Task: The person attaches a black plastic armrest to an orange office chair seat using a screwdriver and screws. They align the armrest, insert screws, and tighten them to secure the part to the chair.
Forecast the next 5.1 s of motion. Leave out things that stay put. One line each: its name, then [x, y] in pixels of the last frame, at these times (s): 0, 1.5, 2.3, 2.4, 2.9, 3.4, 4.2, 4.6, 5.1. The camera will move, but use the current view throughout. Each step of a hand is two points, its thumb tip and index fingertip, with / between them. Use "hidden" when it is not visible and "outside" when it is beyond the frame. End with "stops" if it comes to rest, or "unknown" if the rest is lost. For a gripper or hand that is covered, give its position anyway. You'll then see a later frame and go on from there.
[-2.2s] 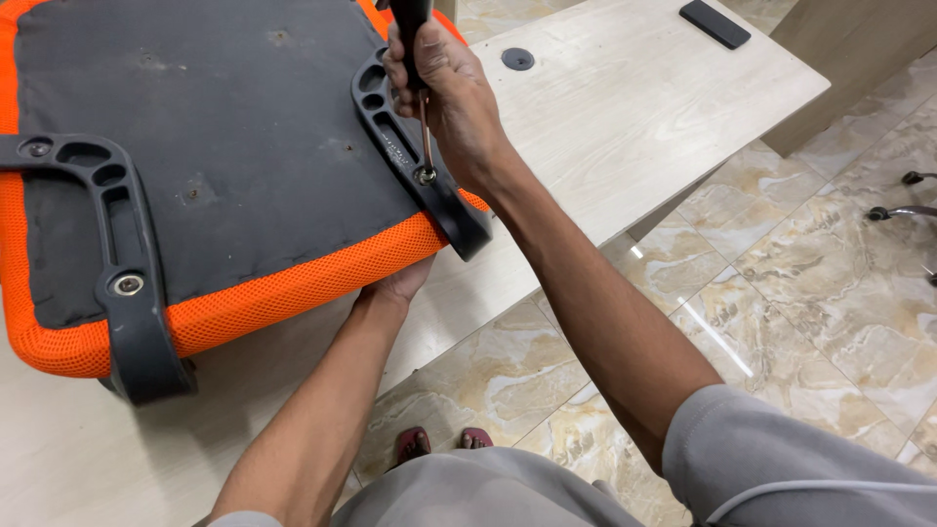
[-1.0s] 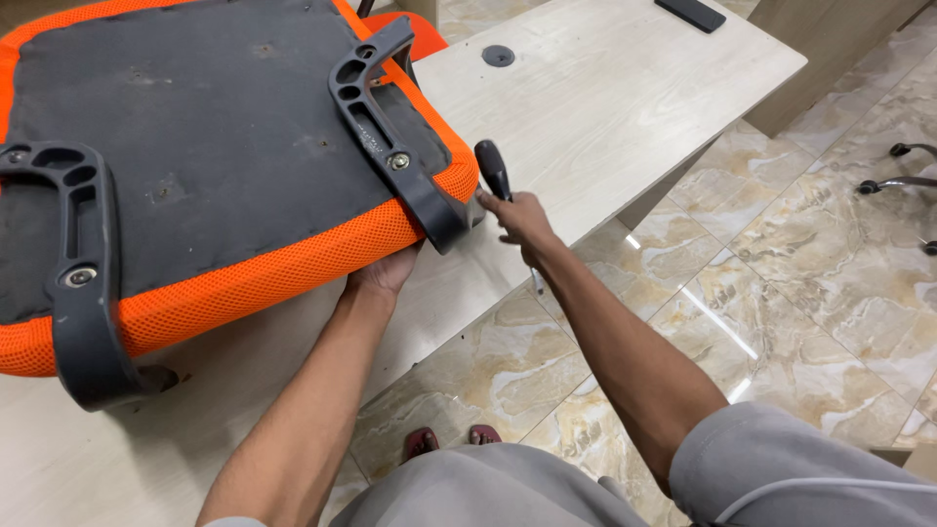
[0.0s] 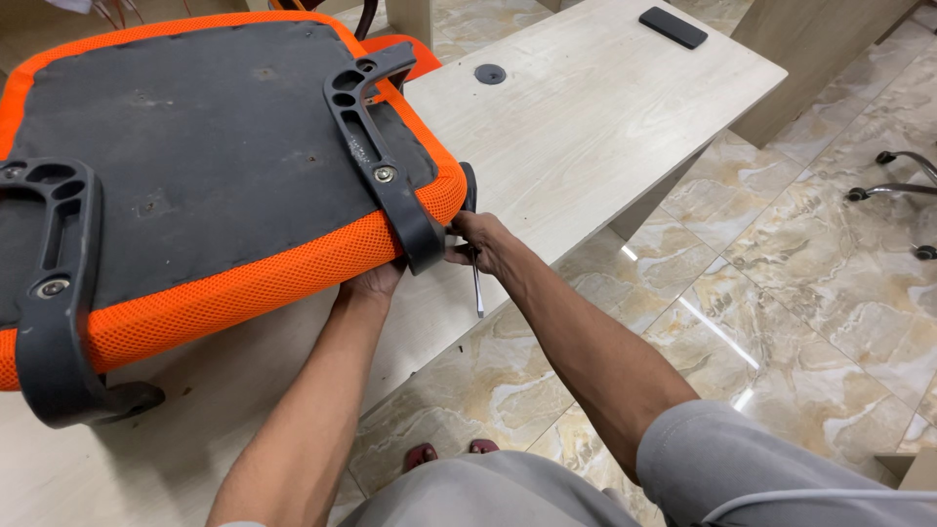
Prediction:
black-handled screwdriver: [471, 237] [472, 253] [519, 75] [479, 69] [386, 68] [385, 70] [373, 68] [370, 64] [366, 64]
right hand: [444, 209]/[443, 227] [460, 207]/[436, 224] [527, 16]/[516, 25] [496, 10]/[483, 3] [374, 7]/outside [363, 27]/outside [343, 40]/outside [341, 42]/outside [333, 45]/outside

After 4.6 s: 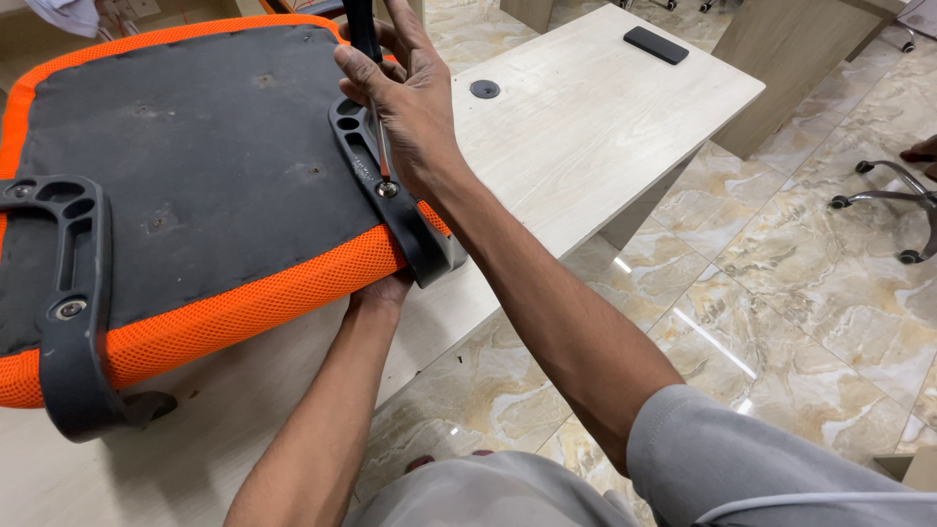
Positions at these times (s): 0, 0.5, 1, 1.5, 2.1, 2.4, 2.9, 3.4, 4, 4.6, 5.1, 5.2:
orange chair seat: [212, 187] [212, 186] [212, 187] [216, 186] [209, 182] [210, 168] [197, 170] [202, 180] [200, 192] stops
black-handled screwdriver: [370, 82] [368, 81] [361, 77] [376, 55] [469, 205] [463, 220] [463, 214] [486, 246] stops
black plastic armrest: [376, 177] [376, 175] [376, 176] [381, 176] [376, 186] [372, 186] [356, 175] [365, 174] [367, 179] stops
left hand: [362, 221]/[382, 196] [363, 219]/[384, 195] [362, 219]/[382, 193] [359, 224]/[384, 203] [356, 229]/[381, 209] [349, 226]/[376, 210] [343, 220]/[372, 206] [344, 208]/[376, 189] [341, 216]/[376, 194] [349, 220]/[377, 199] stops
right hand: [344, 62]/outside [337, 65]/outside [333, 75]/outside [392, 30]/[372, 16] [469, 223]/[476, 202] [464, 239]/[458, 224] [448, 201]/[450, 185] [391, 163]/[393, 155] [384, 186]/[392, 188] [383, 197]/[402, 197] [387, 209]/[384, 201] [391, 213]/[374, 199]

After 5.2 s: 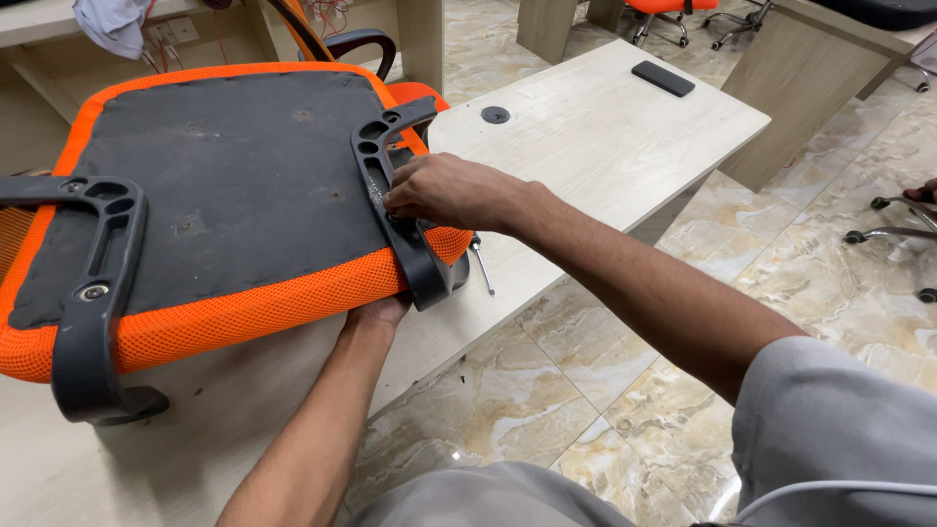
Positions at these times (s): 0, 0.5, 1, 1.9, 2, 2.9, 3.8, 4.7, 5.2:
right hand: [399, 222]/[385, 209] [421, 168]/[436, 161] [444, 242]/[432, 266] [382, 200]/[379, 198] [393, 204]/[379, 201] [384, 207]/[395, 198] [388, 210]/[387, 207] [384, 201]/[386, 196] [390, 202]/[382, 199]

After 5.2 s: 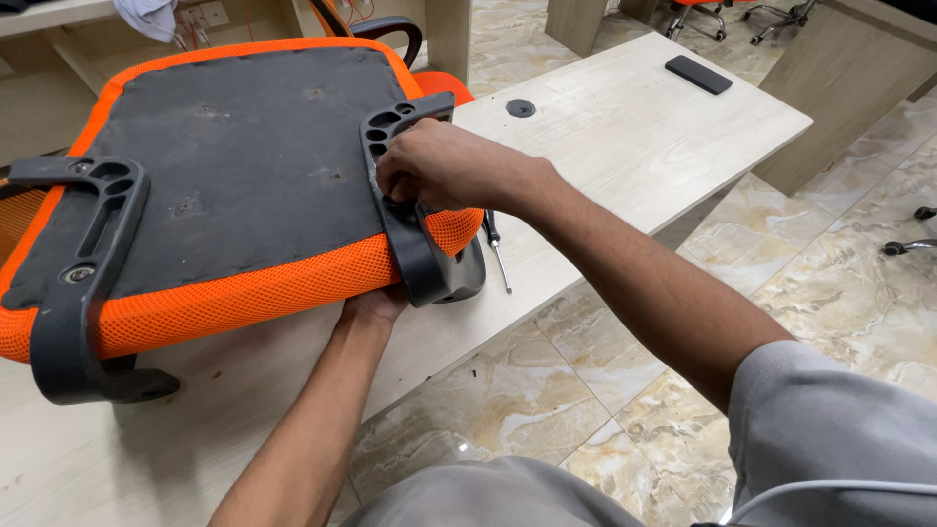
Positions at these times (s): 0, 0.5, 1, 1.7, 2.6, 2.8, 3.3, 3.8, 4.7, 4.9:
orange chair seat: [240, 176] [244, 181] [242, 178] [248, 182] [247, 189] [246, 196] [249, 204] [253, 210] [255, 212] [261, 213]
black plastic armrest: [381, 187] [385, 195] [385, 191] [386, 195] [388, 200] [385, 212] [387, 224] [383, 235] [379, 241] [388, 241]
metal screw: [392, 199] [398, 201] [389, 191] [395, 202] [399, 208] [399, 220] [405, 195] hidden hidden hidden
left hand: [358, 225]/[396, 208] [360, 219]/[400, 208] [358, 231]/[395, 216] [364, 226]/[402, 215] [361, 237]/[402, 224] [360, 240]/[396, 225] [357, 242]/[394, 228] [358, 246]/[393, 232] [367, 244]/[397, 233] [370, 241]/[399, 232]
right hand: [404, 194]/[396, 191] [406, 199]/[378, 193] [388, 206]/[379, 189] [391, 210]/[402, 195] [416, 212]/[393, 215] [416, 209]/[390, 212] [410, 185]/[396, 183] [397, 237]/[404, 232] [394, 248]/[393, 231] [404, 202]/[415, 211]

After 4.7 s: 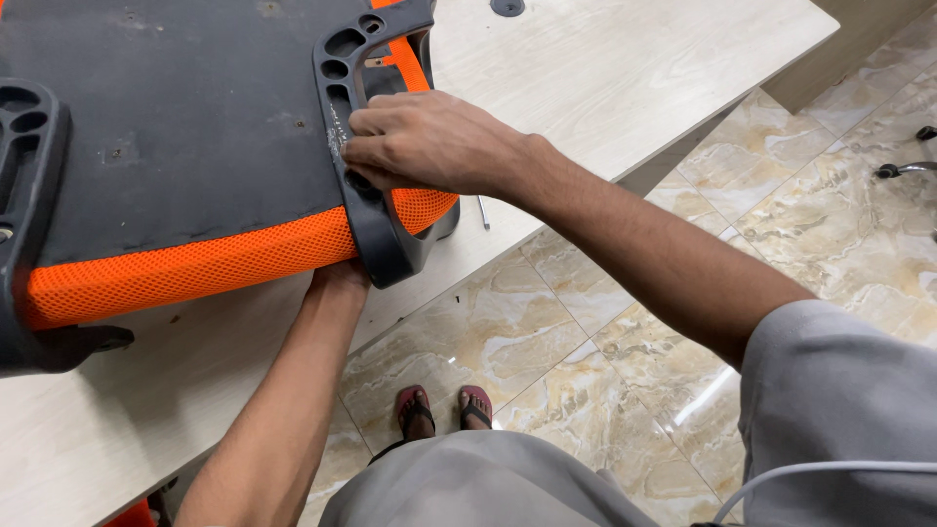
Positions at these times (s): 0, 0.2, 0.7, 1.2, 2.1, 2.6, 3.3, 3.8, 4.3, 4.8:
orange chair seat: [190, 124] [198, 126] [201, 132] [213, 127] [231, 134] [232, 147] [235, 151] [234, 144] [240, 147] [249, 149]
black plastic armrest: [348, 164] [358, 164] [366, 154] [366, 145] [383, 156] [416, 151] [579, 121] [635, 80] [625, 73] [605, 63]
metal washer: [353, 170] hidden hidden hidden [521, 171] stops
left hand: [333, 168]/[370, 155] [337, 165]/[372, 154] [353, 163]/[384, 153] [351, 164]/[375, 156] [408, 177]/[408, 170] [435, 213]/[421, 205] [421, 214]/[412, 202] [413, 201]/[406, 190] [414, 205]/[409, 195] [419, 207]/[417, 198]
right hand: [362, 177]/[361, 155] [373, 119]/[388, 131] [531, 156]/[525, 167] [503, 193]/[520, 165] [409, 301]/[449, 251] [438, 263]/[476, 208] [572, 184]/[592, 162] [651, 131]/[645, 141] [647, 119]/[628, 123] [486, 158]/[488, 155]

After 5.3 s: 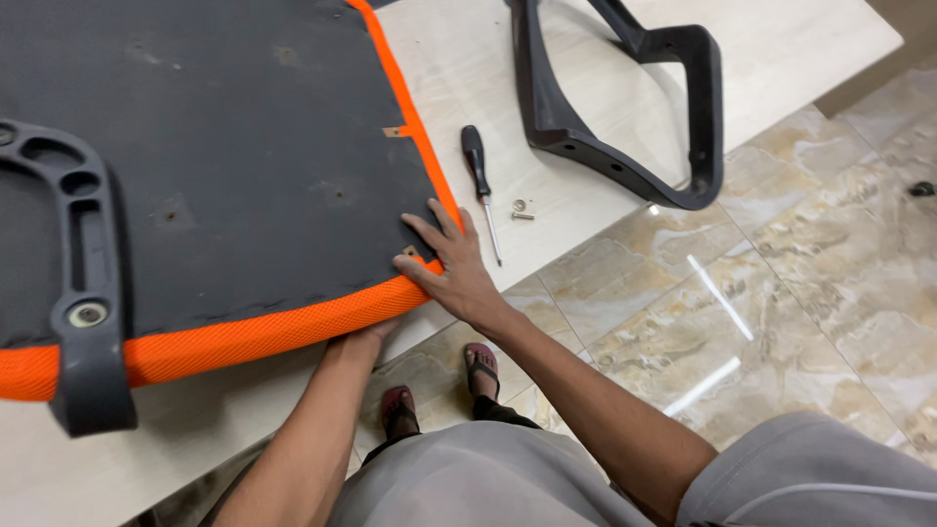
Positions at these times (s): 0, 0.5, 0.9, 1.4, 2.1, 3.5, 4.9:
orange chair seat: [234, 164] [254, 192] [213, 208] [227, 200] [199, 214] [233, 223] [246, 186]
black-handled screwdriver: [482, 190] [482, 190] [482, 190] [482, 190] [482, 190] [489, 185] [72, 142]
left hand: [396, 263]/[402, 251] [239, 322]/[256, 317] [179, 396]/[30, 374] [166, 407]/[92, 372] [185, 409]/[91, 385] [435, 317]/[425, 300] [174, 308]/[81, 272]
right hand: [398, 268]/[407, 223] [342, 267]/[353, 226] [299, 352]/[255, 273] [307, 337]/[248, 274] [305, 340]/[252, 274] [475, 235]/[472, 236] [19, 146]/[25, 115]

